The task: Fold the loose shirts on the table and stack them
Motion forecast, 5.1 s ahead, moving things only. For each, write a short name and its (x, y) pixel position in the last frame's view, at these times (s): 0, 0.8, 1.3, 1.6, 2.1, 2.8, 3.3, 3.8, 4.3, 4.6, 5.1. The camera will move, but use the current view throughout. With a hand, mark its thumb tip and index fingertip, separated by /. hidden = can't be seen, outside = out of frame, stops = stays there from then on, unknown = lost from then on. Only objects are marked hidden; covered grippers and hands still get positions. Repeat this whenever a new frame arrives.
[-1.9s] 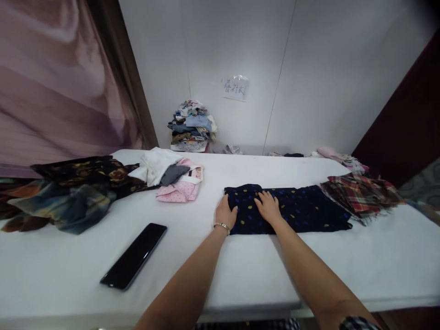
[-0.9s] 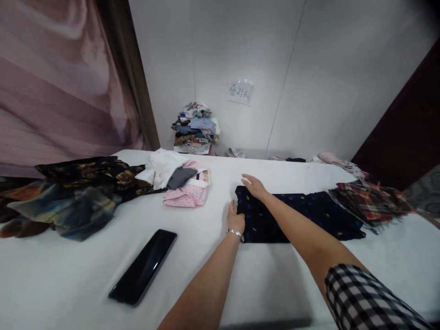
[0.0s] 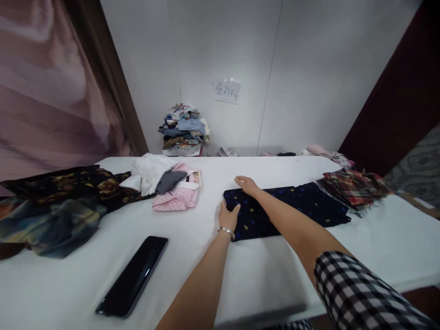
navy polka-dot shirt: (287, 208) (270, 212) (290, 208) (288, 210) (286, 209) (286, 208) (263, 213) (265, 219) (264, 218) (266, 171) (258, 222)
right hand: (237, 178)/(236, 180) (238, 217)/(240, 204) (283, 192)/(269, 192) (292, 205)/(288, 204) (296, 211)/(295, 197) (299, 211)/(297, 200) (308, 237)/(303, 229) (296, 235)/(292, 235) (279, 223)/(284, 229) (291, 178)/(288, 174) (291, 242)/(279, 240)

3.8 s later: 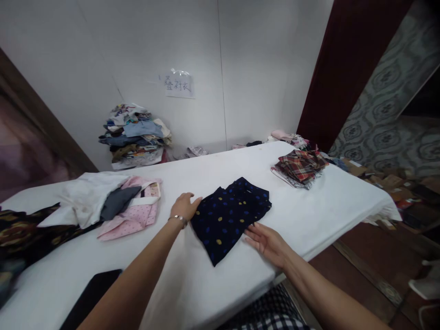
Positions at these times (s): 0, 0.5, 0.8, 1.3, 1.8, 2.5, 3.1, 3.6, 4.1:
navy polka-dot shirt: (228, 216) (229, 215) (219, 171) (222, 222) (223, 223) (223, 223) (223, 224) (219, 220) (219, 218)
left hand: (202, 199)/(196, 199) (226, 190)/(222, 189) (203, 158)/(203, 158) (204, 250)/(206, 251) (199, 230)/(198, 224) (202, 213)/(200, 203) (201, 218)/(192, 214) (198, 217)/(189, 209) (204, 217)/(200, 209)
right hand: (254, 224)/(252, 224) (240, 217)/(245, 222) (241, 173)/(240, 170) (254, 231)/(243, 232) (249, 211)/(250, 203) (240, 208)/(241, 196) (244, 214)/(248, 199) (239, 210)/(243, 194) (240, 244)/(233, 249)

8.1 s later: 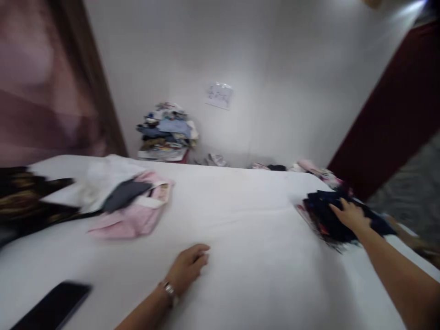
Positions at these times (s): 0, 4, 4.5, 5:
navy polka-dot shirt: (340, 214) (408, 279) stops
black and gold floral shirt: (27, 197) (255, 260) (266, 247) (245, 260)
left hand: (210, 256)/(210, 252) (196, 247)/(196, 219) (168, 197)/(177, 190) (175, 222)/(184, 220)

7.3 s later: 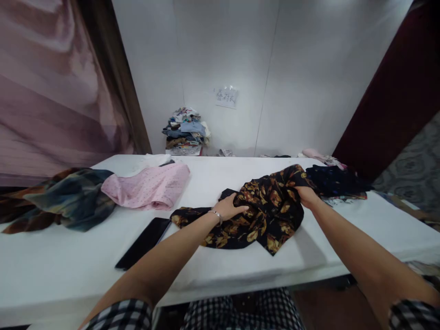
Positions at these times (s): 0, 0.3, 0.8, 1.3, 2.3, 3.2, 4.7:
black and gold floral shirt: (258, 211) (268, 190) (245, 206) (241, 207) (236, 210) (250, 201) (259, 189)
left hand: (246, 208)/(238, 197) (220, 176)/(222, 177) (205, 187)/(201, 188) (217, 191)/(218, 192) (196, 182)/(202, 178) (254, 238)/(252, 216) (213, 200)/(219, 198)
right hand: (288, 186)/(287, 183) (304, 163)/(299, 163) (298, 216)/(297, 217) (260, 190)/(259, 188) (249, 194)/(248, 194) (301, 203)/(305, 203) (331, 183)/(331, 179)

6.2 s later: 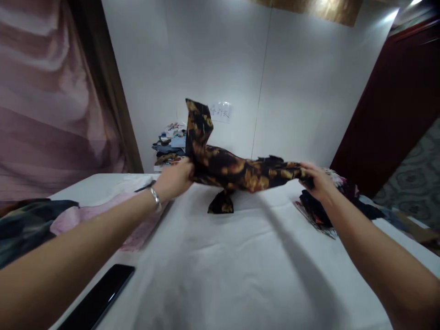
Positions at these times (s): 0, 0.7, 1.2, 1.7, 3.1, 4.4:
black and gold floral shirt: (234, 171) (240, 224) (240, 227) (241, 229) (245, 233) (235, 234)
left hand: (193, 180)/(194, 175) (221, 259)/(225, 248) (195, 266)/(189, 269) (208, 287)/(213, 290) (182, 251)/(173, 265) (174, 229)/(173, 225)
right hand: (299, 171)/(298, 164) (304, 242)/(308, 227) (314, 246)/(314, 234) (326, 255)/(323, 240) (329, 248)/(327, 243) (286, 264)/(280, 267)

